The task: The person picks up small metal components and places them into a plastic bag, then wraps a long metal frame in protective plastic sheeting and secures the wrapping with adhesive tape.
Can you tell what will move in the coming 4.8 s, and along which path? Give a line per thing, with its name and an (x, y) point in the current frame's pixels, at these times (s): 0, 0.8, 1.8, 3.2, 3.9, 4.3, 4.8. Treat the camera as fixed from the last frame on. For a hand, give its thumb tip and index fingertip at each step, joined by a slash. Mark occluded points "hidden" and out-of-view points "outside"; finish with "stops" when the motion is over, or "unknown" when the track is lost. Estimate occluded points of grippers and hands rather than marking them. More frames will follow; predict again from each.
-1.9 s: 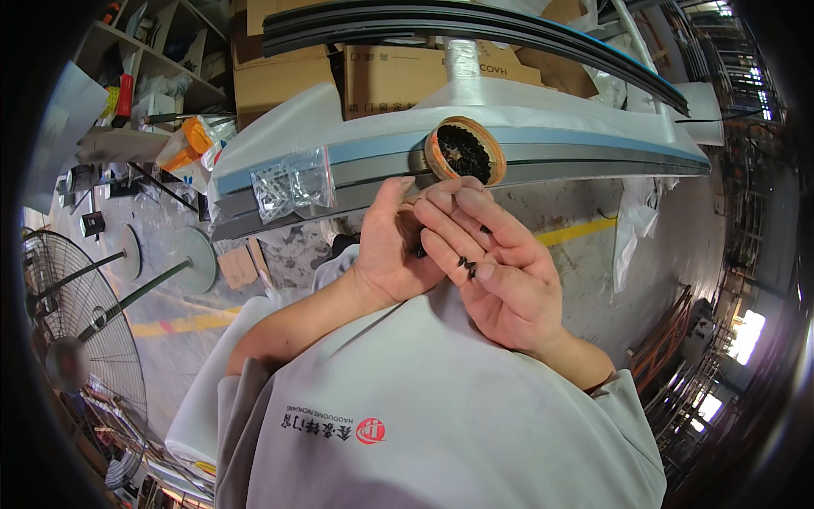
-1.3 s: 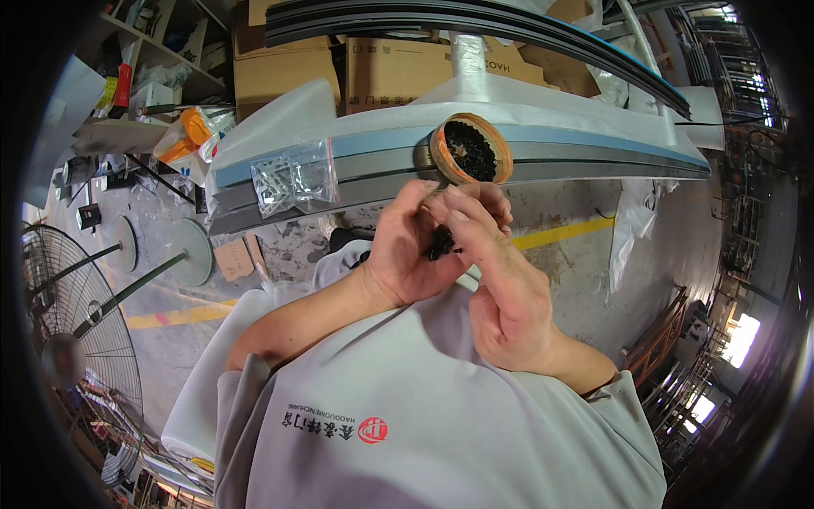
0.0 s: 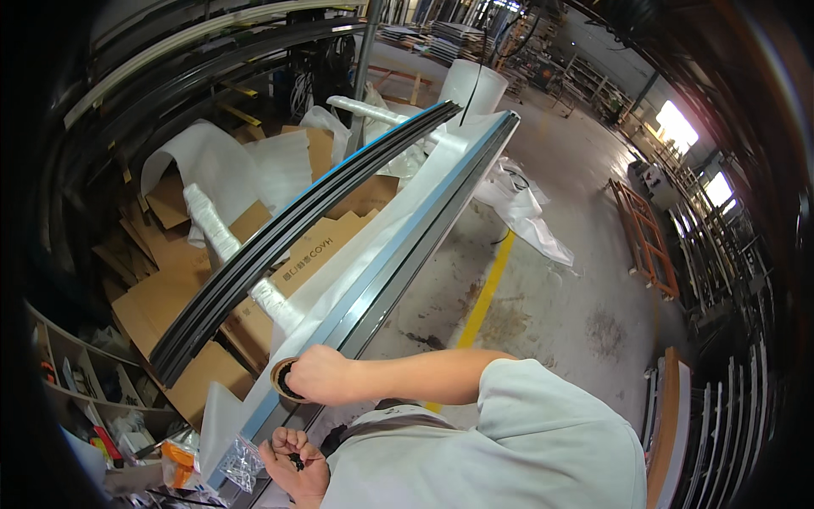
orange cup of black screws: (287, 379) (287, 379) (305, 380) outside outside stops
handful of small black screws: (296, 461) (293, 483) (316, 508) hidden hidden hidden hidden
left hand: (260, 435)/(278, 441) (267, 458)/(282, 454) (286, 488)/(298, 486) outside outside outside outside
right hand: (307, 392)/(313, 389) (335, 410)/(314, 405) (327, 367)/(333, 358) (293, 507)/(294, 506) outside outside outside

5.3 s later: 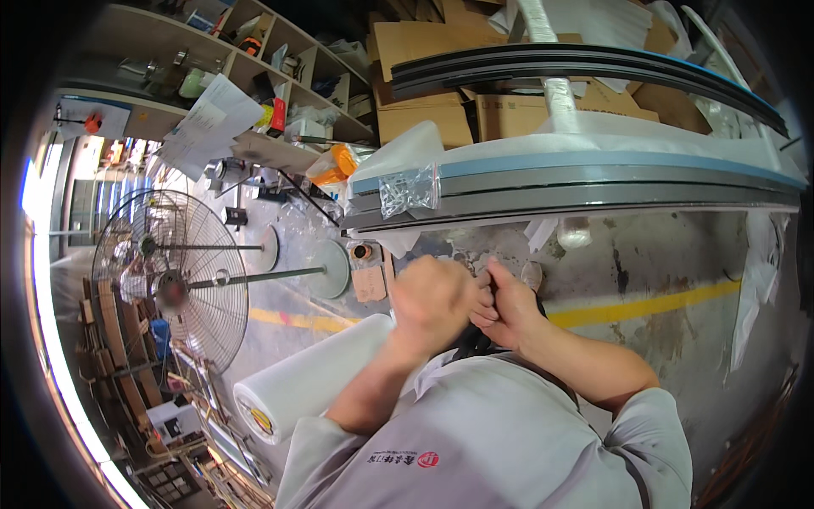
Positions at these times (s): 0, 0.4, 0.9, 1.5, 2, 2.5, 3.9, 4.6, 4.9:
handful of small black screws: hidden (542, 255) (464, 199) hidden hidden (394, 147) hidden hidden hidden
clear zip bag of metal parts: (410, 191) (406, 182) (391, 189) (354, 179) (372, 185) (373, 179) (343, 168) (298, 150) (280, 150)
left hand: (468, 284)/(462, 273) (433, 190)/(415, 201) (394, 196)/(393, 204) (367, 192)/(369, 201) (364, 194)/(366, 204) (372, 191)/(375, 204) (342, 182)/(350, 187) (312, 179)/(319, 158) (292, 170)/(309, 159)
right hand: (491, 259)/(483, 283) (544, 232)/(528, 225) (461, 171)/(437, 145) (377, 146)/(371, 166) (394, 170)/(408, 181) (397, 109)/(380, 113) (374, 186)/(370, 141) (288, 158)/(290, 157) (288, 96)/(290, 114)

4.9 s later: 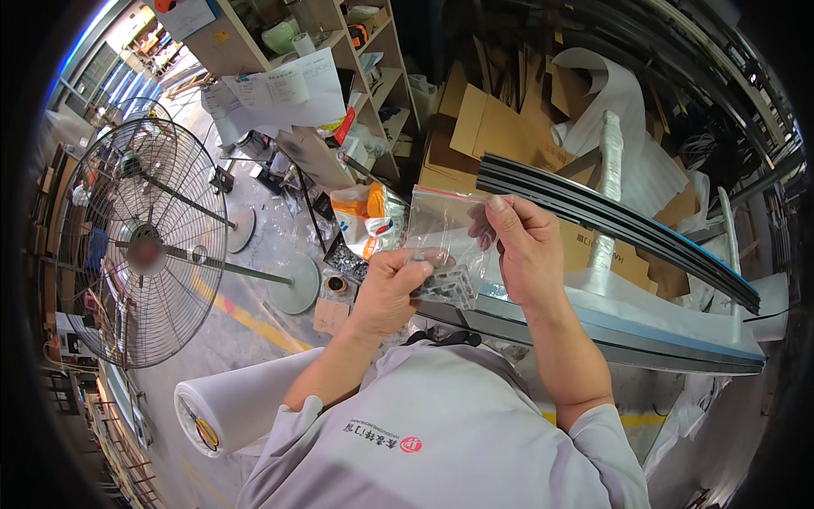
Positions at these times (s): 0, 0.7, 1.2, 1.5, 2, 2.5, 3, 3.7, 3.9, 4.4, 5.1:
clear zip bag of metal parts: (445, 249) (478, 224) (508, 215) (518, 212) (538, 215) (539, 220) (550, 284) (453, 298) (380, 254) (359, 202) (298, 100)
left hand: (427, 263)/(447, 259) (449, 235)/(479, 238) (479, 255)/(494, 242) (485, 268)/(496, 237) (503, 264)/(505, 212) (509, 269)/(515, 240) (535, 290)/(539, 260) (437, 279)/(442, 274) (371, 245)/(381, 233) (350, 206)/(361, 192) (305, 182)/(327, 183)
right hand: (493, 205)/(474, 218) (511, 235)/(498, 236) (536, 248)/(521, 256) (539, 256)/(528, 249) (555, 241)/(532, 230) (560, 241)/(540, 235) (571, 273)/(562, 263) (473, 266)/(458, 239) (397, 263)/(393, 250) (367, 216)/(374, 193) (323, 108)/(306, 88)

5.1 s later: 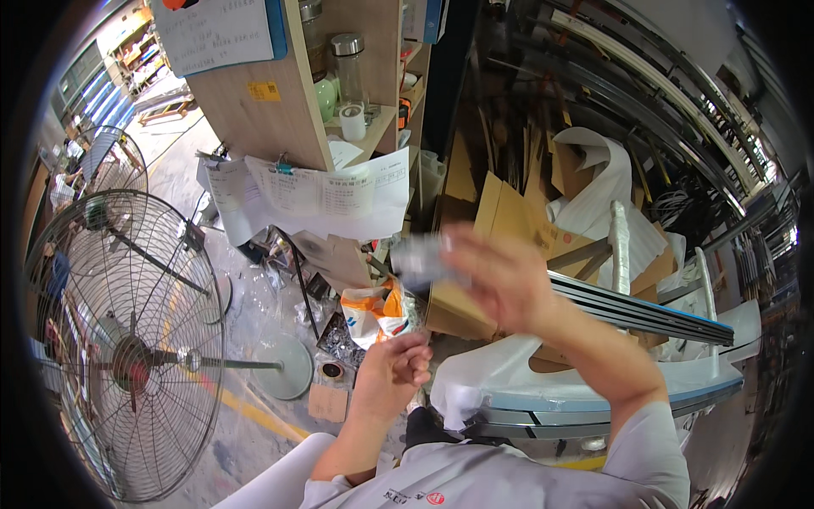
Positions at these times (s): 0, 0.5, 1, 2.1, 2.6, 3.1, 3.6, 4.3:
clear zip bag of metal parts: (422, 260) (339, 135) hidden hidden hidden hidden hidden hidden
white foam wrapping sheet: (547, 375) (547, 375) (547, 375) (691, 379) (686, 371) (699, 369) (746, 367) (725, 400)
left hand: (392, 339)/(418, 339) (401, 391)/(418, 391) (457, 395)/(465, 396) (682, 364)/(674, 370) (685, 362)/(676, 357) (701, 362)/(696, 362) (744, 368)/(744, 366) (709, 425)/(707, 424)
right hand: (460, 278)/(446, 252) (349, 141)/(342, 130) (611, 318)/(610, 306) (657, 479)/(656, 476) (685, 471)/(685, 469) (717, 431)/(716, 430) (746, 364)/(750, 351) (737, 415)/(738, 414)

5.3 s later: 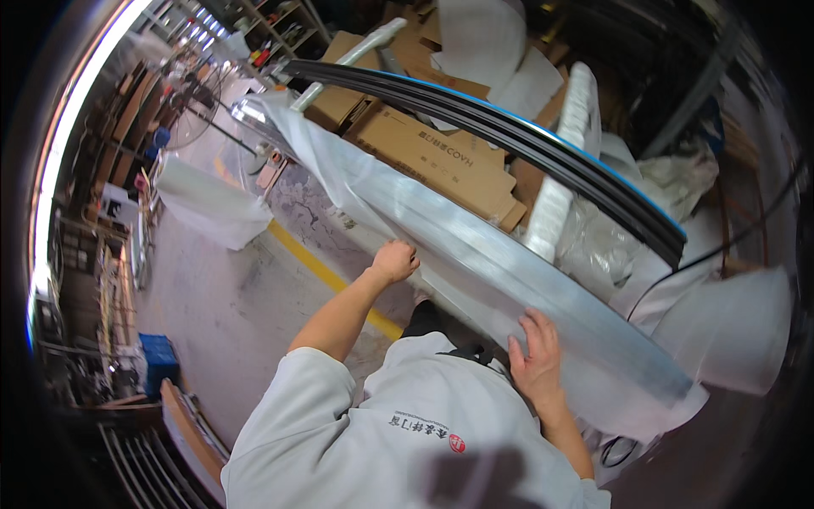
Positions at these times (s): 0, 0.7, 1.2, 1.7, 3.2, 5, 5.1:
white foam wrapping sheet: (464, 261) (311, 140) (291, 112) (288, 107) (256, 123) (263, 134) (270, 135)
left hand: (415, 260)/(408, 260) (341, 232)/(348, 235) (258, 158)/(264, 159) (268, 88)/(271, 88) (226, 120)/(229, 118) (233, 116)/(236, 111) (238, 119)/(242, 114)
right hand: (517, 341)/(526, 320) (311, 151)/(331, 137) (286, 137)/(291, 134) (302, 127)/(310, 120) (243, 145)/(245, 127) (270, 164)/(269, 166) (275, 163)/(275, 166)

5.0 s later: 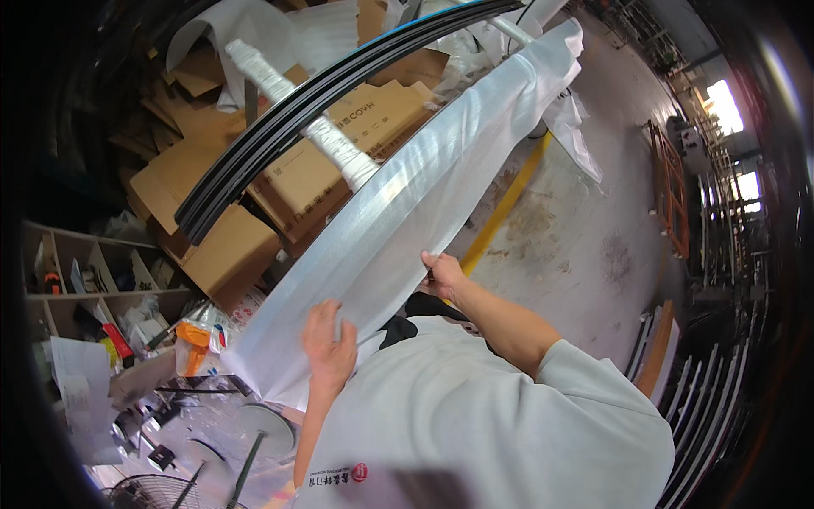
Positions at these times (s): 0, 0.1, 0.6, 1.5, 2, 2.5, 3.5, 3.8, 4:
white foam wrapping sheet: (407, 223) (401, 218) (424, 160) (499, 96) (500, 91) (524, 71) (533, 69) (533, 77) (531, 78)
long gray metal frame with pale blue film: (388, 204) (388, 204) (388, 204) (388, 204) (388, 204) (475, 99) (502, 111) (501, 125) (498, 127)
left hand: (341, 321)/(335, 304) (364, 290)/(357, 271) (367, 214)/(341, 194) (465, 115)/(448, 99) (473, 87)/(458, 76) (509, 72)/(496, 60) (517, 75)/(501, 67) stops
right hand: (422, 252)/(420, 258) (413, 251)/(412, 256) (461, 244)/(461, 255) (540, 103)/(523, 108) (518, 106)/(509, 110) (559, 93)/(549, 97) (571, 55)/(571, 56) (525, 7)/(525, 9) (496, 13)/(495, 17)

